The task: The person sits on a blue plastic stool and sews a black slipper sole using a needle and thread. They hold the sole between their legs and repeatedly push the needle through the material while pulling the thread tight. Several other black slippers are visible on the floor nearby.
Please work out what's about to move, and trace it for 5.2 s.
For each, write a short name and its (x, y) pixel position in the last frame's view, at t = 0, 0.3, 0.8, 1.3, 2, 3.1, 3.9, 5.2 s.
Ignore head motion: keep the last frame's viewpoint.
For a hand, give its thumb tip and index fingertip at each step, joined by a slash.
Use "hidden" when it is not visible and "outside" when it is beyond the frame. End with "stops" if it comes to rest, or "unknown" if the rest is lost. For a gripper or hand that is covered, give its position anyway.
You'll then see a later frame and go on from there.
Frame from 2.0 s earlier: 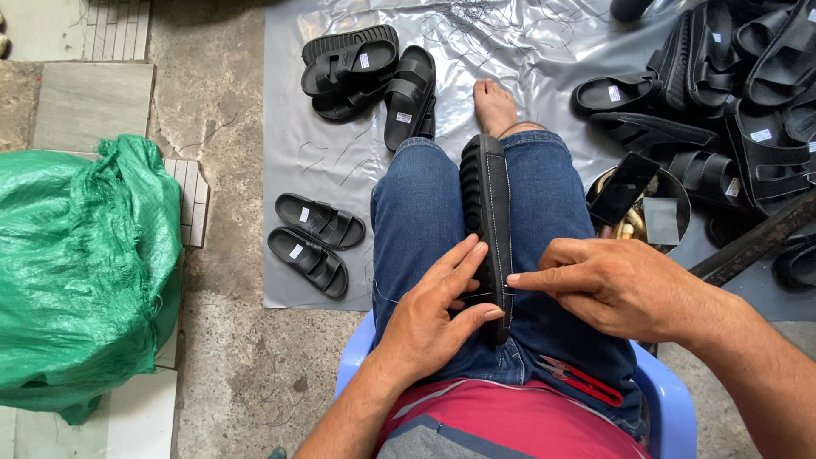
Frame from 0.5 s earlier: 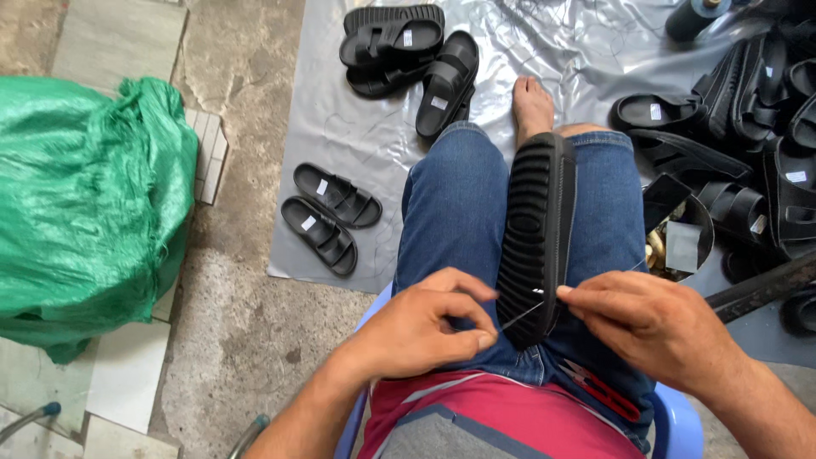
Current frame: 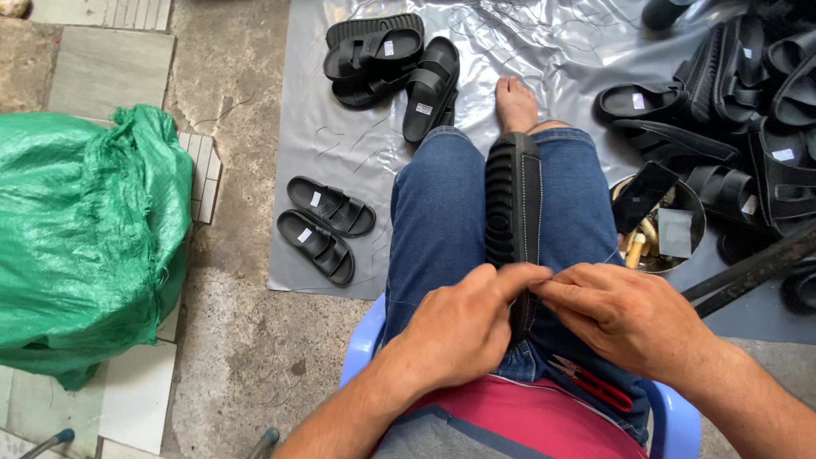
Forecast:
sewing awl needle: (536, 294) (533, 295) hidden hidden (520, 287) (610, 314) hidden (562, 293)
thin white thread: (508, 309) (513, 304) (421, 309) (412, 309) (498, 293) (569, 294) (562, 300) (530, 302)
left hand: (498, 313)/(537, 276) (500, 309)/(522, 259) (521, 313)/(506, 307) (520, 311)/(504, 305) (492, 297)/(477, 295) (544, 308)/(548, 296) (507, 325)/(513, 296) (400, 259)/(393, 246)
right hand: (558, 311)/(538, 290) (583, 319)/(541, 289) (578, 310)/(540, 286) (563, 299)/(537, 286) (540, 303)/(530, 285) (596, 331)/(568, 257) outside/(767, 176) (602, 314)/(555, 284)

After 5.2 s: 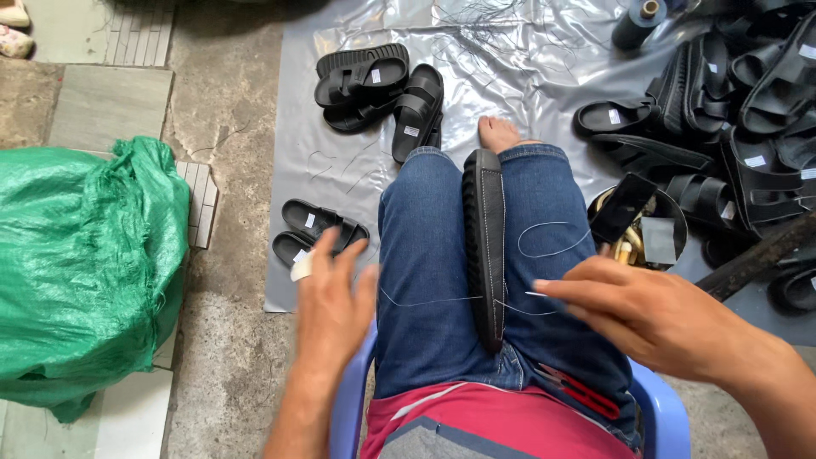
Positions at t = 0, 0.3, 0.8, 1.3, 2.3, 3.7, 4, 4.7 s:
black slipper with white stitching: (485, 250) (486, 245) (487, 241) (494, 236) (492, 239) stops
sewing awl needle: (539, 295) (509, 289) (506, 286) (503, 283) (503, 285) hidden (534, 293) (546, 285)
thin white thread: (510, 305) (534, 233) (534, 233) (534, 233) (541, 228) (522, 301) (523, 304) (516, 287)
left hand: (385, 269)/(379, 257) (488, 323)/(476, 245) (494, 320)/(485, 250) (505, 316)/(493, 247) (470, 305)/(493, 275) (479, 335)/(491, 313) (462, 309)/(471, 301) (466, 302)/(485, 266)
right hand: (577, 312)/(533, 286) (549, 299)/(508, 286) (545, 303)/(508, 285) (531, 293)/(513, 284) (531, 306)/(509, 285) (730, 206)/(743, 208) (533, 295)/(528, 285) (521, 287)/(518, 282)

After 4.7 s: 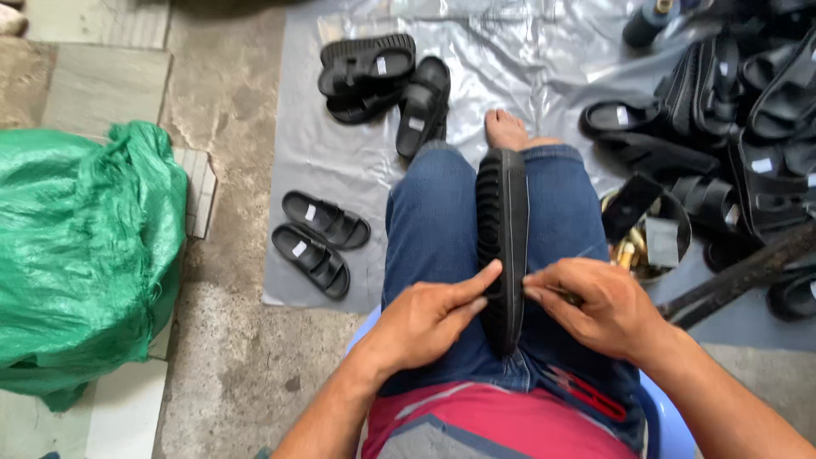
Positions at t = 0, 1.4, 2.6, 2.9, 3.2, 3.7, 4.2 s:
sewing awl needle: (556, 292) hidden (513, 292) (514, 291) (533, 293) (565, 295) hidden
thin white thread: (527, 293) (513, 295) (493, 313) (495, 299) (544, 291) (530, 295) (531, 301)
left hand: (474, 307)/(495, 272) (507, 318)/(499, 245) (477, 329)/(485, 327) (482, 310)/(508, 269) (491, 312)/(516, 268) (513, 301)/(518, 298) (482, 327)/(491, 297)
right hand: (530, 293)/(527, 288) (560, 301)/(519, 284) (539, 311)/(522, 289) (543, 310)/(526, 288) (620, 314)/(563, 274) (549, 298)/(550, 308) (765, 167)/(774, 157)

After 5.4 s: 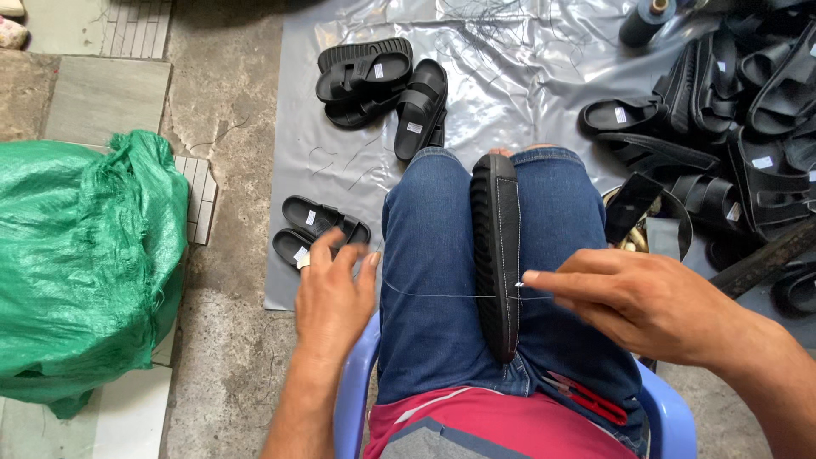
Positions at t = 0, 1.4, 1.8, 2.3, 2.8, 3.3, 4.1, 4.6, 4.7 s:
sewing awl needle: (527, 284) (505, 287) (508, 284) (535, 281) (562, 279) (556, 284) (546, 292) (554, 289) (557, 286)
thin white thread: (459, 296) (395, 296) (475, 310) (488, 293) (541, 290) (523, 294) (514, 294) (551, 214) (519, 287)
left hand: (382, 255)/(376, 252) (509, 315)/(498, 244) (448, 339)/(452, 338) (476, 310)/(504, 266) (528, 314)/(527, 280) (507, 317)/(510, 308) (459, 363)/(474, 381) (478, 307)/(498, 265) (457, 301)/(470, 285)
right hand: (568, 303)/(524, 281) (528, 293)/(516, 283) (537, 304)/(516, 287) (534, 308)/(510, 286) (620, 304)/(563, 263) (533, 294)/(535, 293) (537, 286)/(525, 274) (532, 294)/(524, 284) (548, 310)/(530, 265)

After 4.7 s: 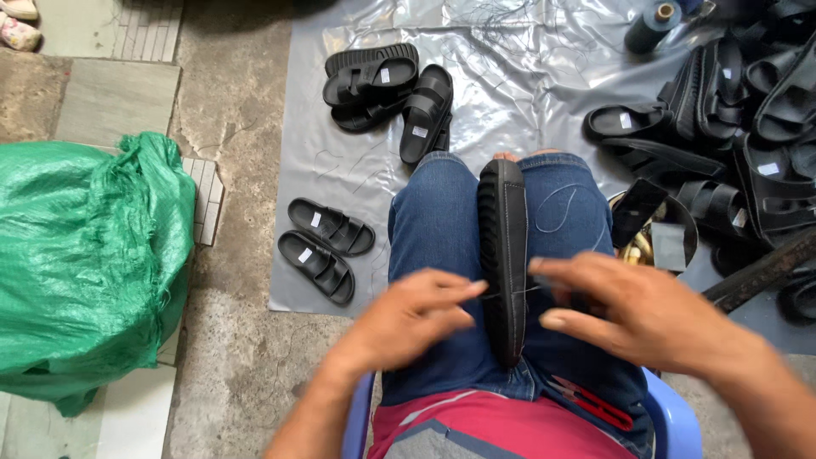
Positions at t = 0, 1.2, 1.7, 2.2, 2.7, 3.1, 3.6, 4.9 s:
sewing awl needle: (561, 291) hidden (509, 281) (513, 284) (560, 289) (601, 293) (569, 288) (566, 291)
thin white thread: (523, 291) (553, 206) (553, 206) (563, 205) (539, 290) (555, 295) (526, 292) (522, 311)
left hand: (461, 305)/(474, 289) (510, 318)/(506, 245) (507, 312)/(490, 242) (483, 309)/(494, 305) (481, 298)/(519, 265) (534, 302)/(536, 288) (509, 286)/(518, 278) (476, 347)/(490, 353)
right hand: (552, 314)/(534, 269) (552, 296)/(522, 283) (535, 292)/(523, 279) (541, 304)/(519, 283) (599, 309)/(549, 267) (594, 315)/(561, 249) (541, 287)/(533, 290) (539, 290)/(539, 279)

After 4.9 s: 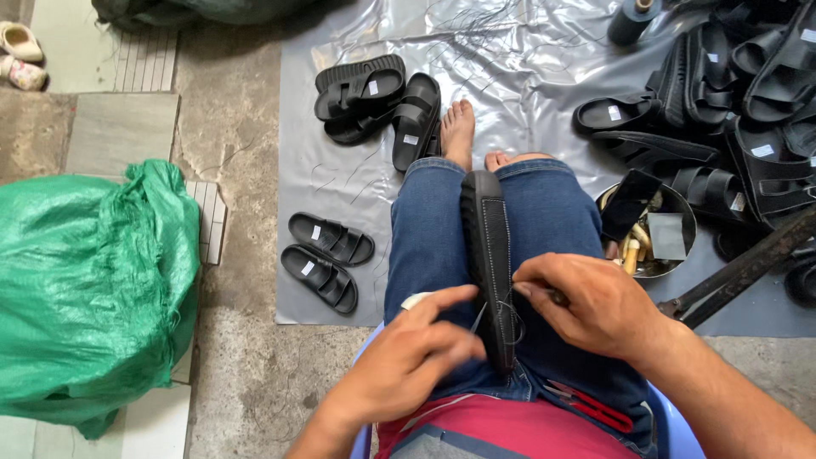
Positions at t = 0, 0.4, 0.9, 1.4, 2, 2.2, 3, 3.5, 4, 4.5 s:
black slipper with white stitching: (488, 270) (490, 272) (488, 272) (489, 267) (501, 256) (507, 258) (503, 271) (498, 270) (498, 265) (496, 274)
sewing awl needle: (548, 293) (547, 298) (512, 294) (508, 291) (505, 287) (506, 286) (502, 293) (524, 299) (550, 308) hidden
thin white thread: (504, 316) (510, 300) (449, 309) (496, 300) hidden hidden (488, 295) (532, 300) (516, 302) (531, 311)
left hand: (458, 354)/(473, 360) (470, 327)/(484, 282) (402, 285)/(395, 255) (493, 321)/(479, 250) (502, 313)/(489, 244) (507, 315)/(492, 243) (474, 304)/(485, 271) (517, 326)/(512, 267) (499, 321)/(494, 324) (462, 348)/(480, 332)
right hand: (522, 294)/(522, 282) (522, 295)/(517, 284) (558, 308)/(512, 291) (545, 308)/(506, 288) (528, 298)/(510, 282) (530, 303)/(517, 283) (528, 311)/(513, 291) (605, 317)/(549, 280) (528, 309)/(538, 318) (788, 237)/(787, 239)

